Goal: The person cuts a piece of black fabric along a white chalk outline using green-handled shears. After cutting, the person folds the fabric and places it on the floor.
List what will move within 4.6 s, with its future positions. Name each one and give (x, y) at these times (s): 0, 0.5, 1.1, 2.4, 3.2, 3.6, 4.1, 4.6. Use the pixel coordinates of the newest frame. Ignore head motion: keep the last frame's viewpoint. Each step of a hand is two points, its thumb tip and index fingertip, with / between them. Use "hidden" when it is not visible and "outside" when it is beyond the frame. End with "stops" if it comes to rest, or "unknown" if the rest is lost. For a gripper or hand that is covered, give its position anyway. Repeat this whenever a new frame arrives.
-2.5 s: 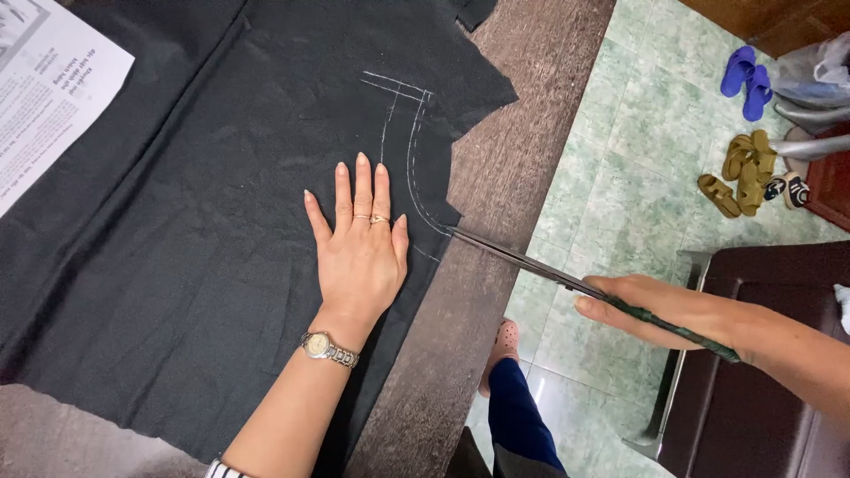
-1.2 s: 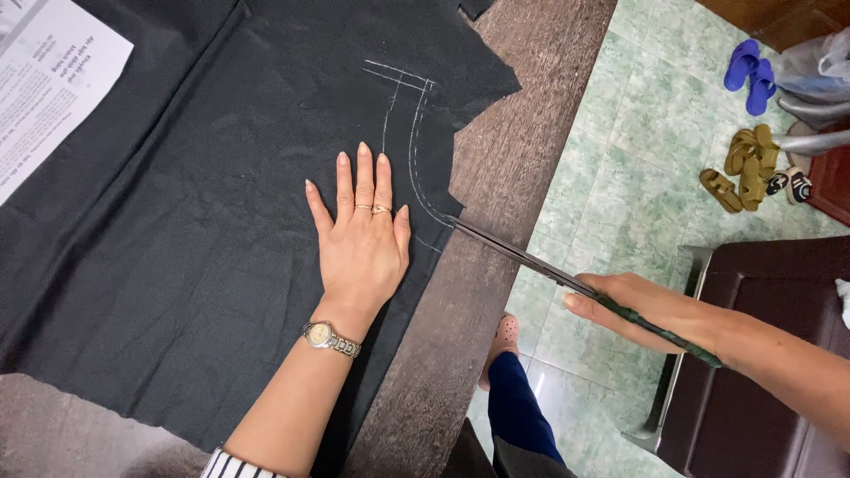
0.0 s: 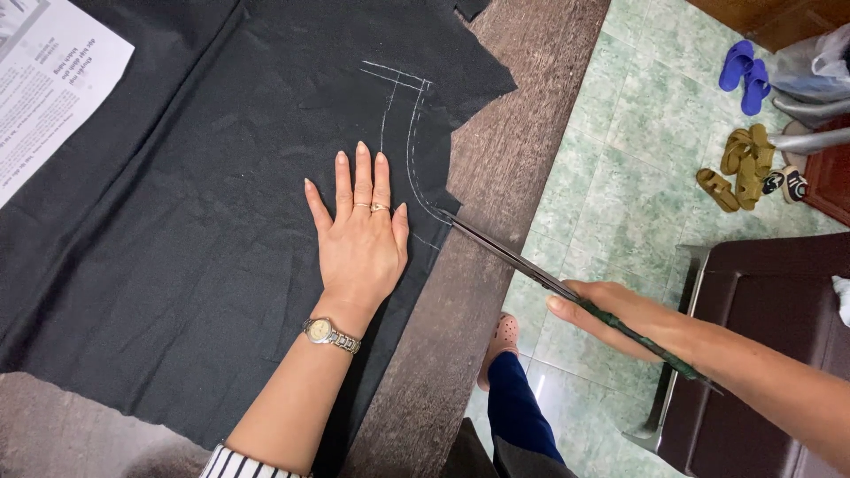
green-handled shears: (568, 293) (561, 298) (556, 302) (544, 303) (530, 299) (522, 298) stops
right hand: (550, 294)/(569, 329) (545, 301)/(545, 326) (538, 303)/(545, 329) (527, 301)/(540, 336) (515, 297)/(511, 319) (509, 301)/(511, 346) (504, 300)/(502, 336) (504, 301)/(507, 344)

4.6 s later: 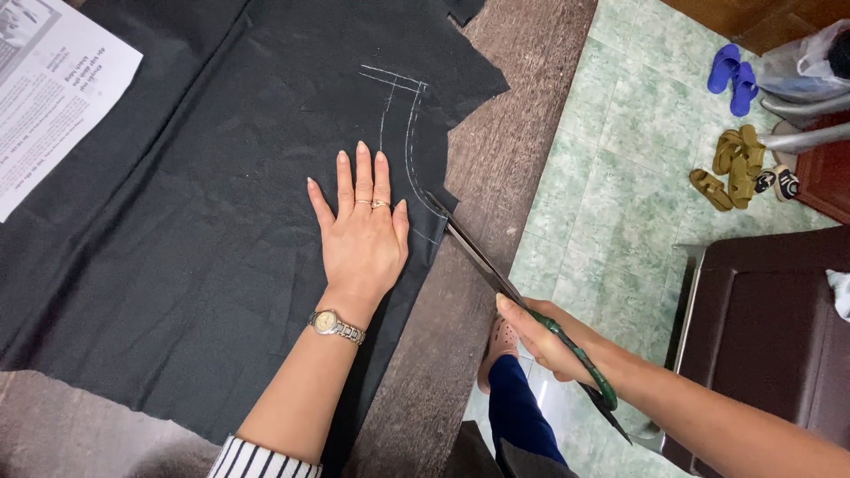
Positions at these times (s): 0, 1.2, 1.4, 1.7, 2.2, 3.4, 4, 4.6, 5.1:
green-handled shears: (513, 295) (505, 295) (499, 295) (493, 297) (483, 301) (460, 292) (452, 292) (446, 280) (441, 279)
right hand: (500, 296)/(504, 339) (496, 297)/(497, 340) (486, 293)/(495, 343) (477, 293)/(515, 341) (469, 297)/(500, 344) (442, 298)/(471, 342) (438, 301)/(465, 347) (433, 293)/(454, 338) (430, 293)/(447, 339)

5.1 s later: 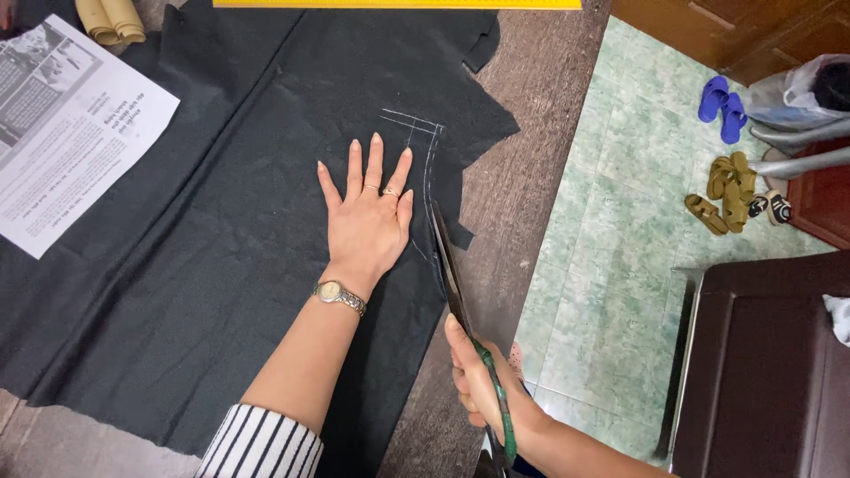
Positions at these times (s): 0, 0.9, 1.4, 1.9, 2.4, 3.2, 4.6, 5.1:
green-handled shears: (458, 311) (449, 306) (447, 303) (441, 297) (438, 295) (433, 286) (427, 264) (431, 263)
right hand: (448, 325)/(464, 370) (435, 311)/(454, 359) (432, 305)/(454, 357) (428, 296)/(445, 351) (426, 291)/(437, 346) (422, 283)/(432, 340) (416, 261)/(414, 314) (423, 260)/(412, 320)

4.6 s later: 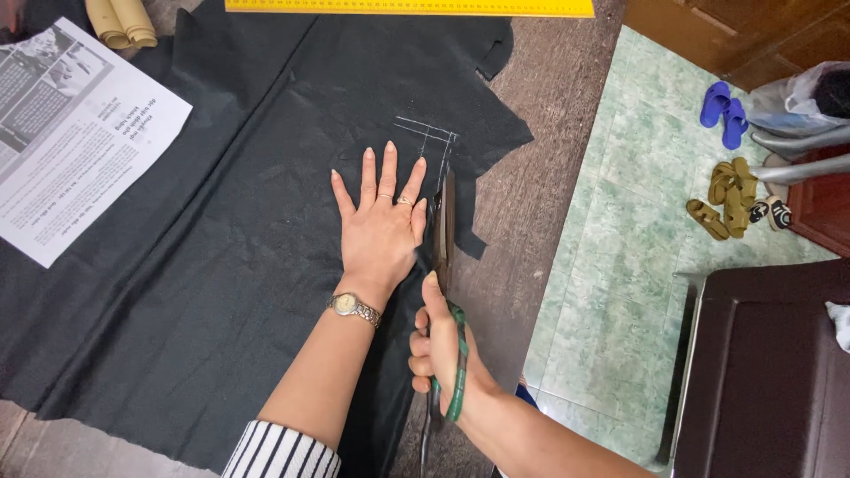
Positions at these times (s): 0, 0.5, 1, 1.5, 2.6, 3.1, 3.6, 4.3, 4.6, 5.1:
green-handled shears: (442, 275) (447, 274) (444, 264) (435, 263) (437, 253) (435, 250) (437, 248) (435, 245) stops
right hand: (431, 271)/(428, 326) (439, 272)/(427, 332) (437, 262)/(427, 318) (425, 262)/(421, 318) (428, 248)/(420, 303) (424, 244)/(418, 299) (427, 239)/(415, 293) (424, 235)/(417, 291) (419, 235)/(410, 281) (420, 231)/(412, 277)

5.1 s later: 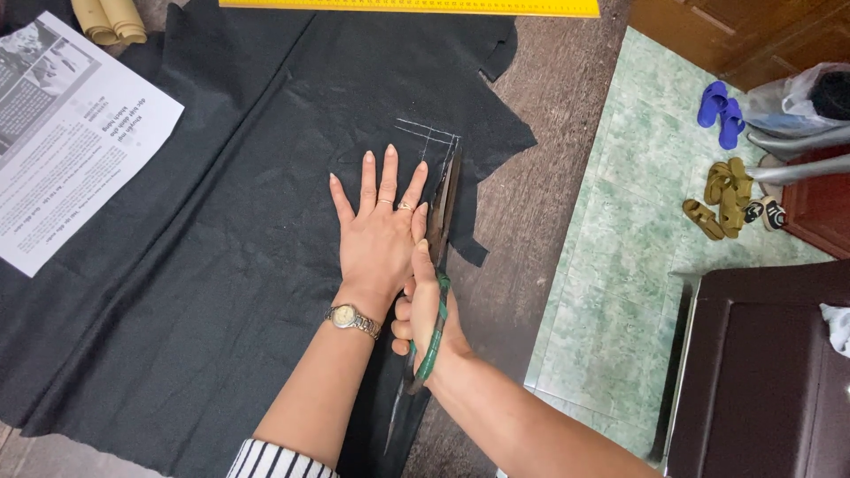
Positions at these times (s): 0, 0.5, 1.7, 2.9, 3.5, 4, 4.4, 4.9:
green-handled shears: (438, 248) (438, 246) (463, 240) (566, 186) (563, 191) (564, 173) (577, 148) (570, 167)
left hand: (423, 206)/(424, 165) (423, 207)/(424, 164) (424, 209)/(425, 165) (486, 235)/(437, 187) (445, 151)/(420, 111) (446, 154)/(418, 111) stops
right hand: (421, 240)/(413, 288) (425, 239)/(412, 286) (452, 231)/(440, 287) (572, 184)/(602, 214) (576, 180)/(573, 214) (570, 175)/(593, 194) (624, 164)/(568, 163) (566, 175)/(551, 198)

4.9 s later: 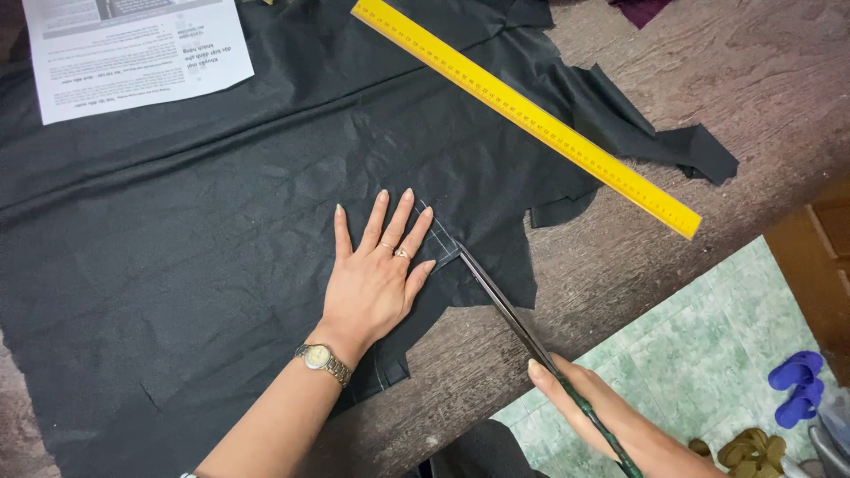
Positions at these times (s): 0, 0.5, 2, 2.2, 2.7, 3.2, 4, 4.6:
green-handled shears: (542, 357) (539, 356) (533, 334) (547, 336) (612, 334) (636, 266) (625, 352) (568, 353)
small black fabric scrap: (417, 323) (417, 323) (417, 323) (417, 323) (443, 306) (469, 290) (453, 315) (456, 318)
left hand: (434, 264)/(432, 210) (435, 264)/(433, 208) (437, 258)/(430, 201) (436, 258)/(431, 202) (446, 305)/(427, 273) (462, 307)/(459, 309) stops
right hand: (528, 363)/(508, 367) (526, 365)/(539, 394) (525, 338)/(524, 363) (545, 343)/(578, 385) (677, 400)/(616, 341) (676, 289)/(648, 272) (638, 337)/(629, 385) (575, 346)/(567, 389)

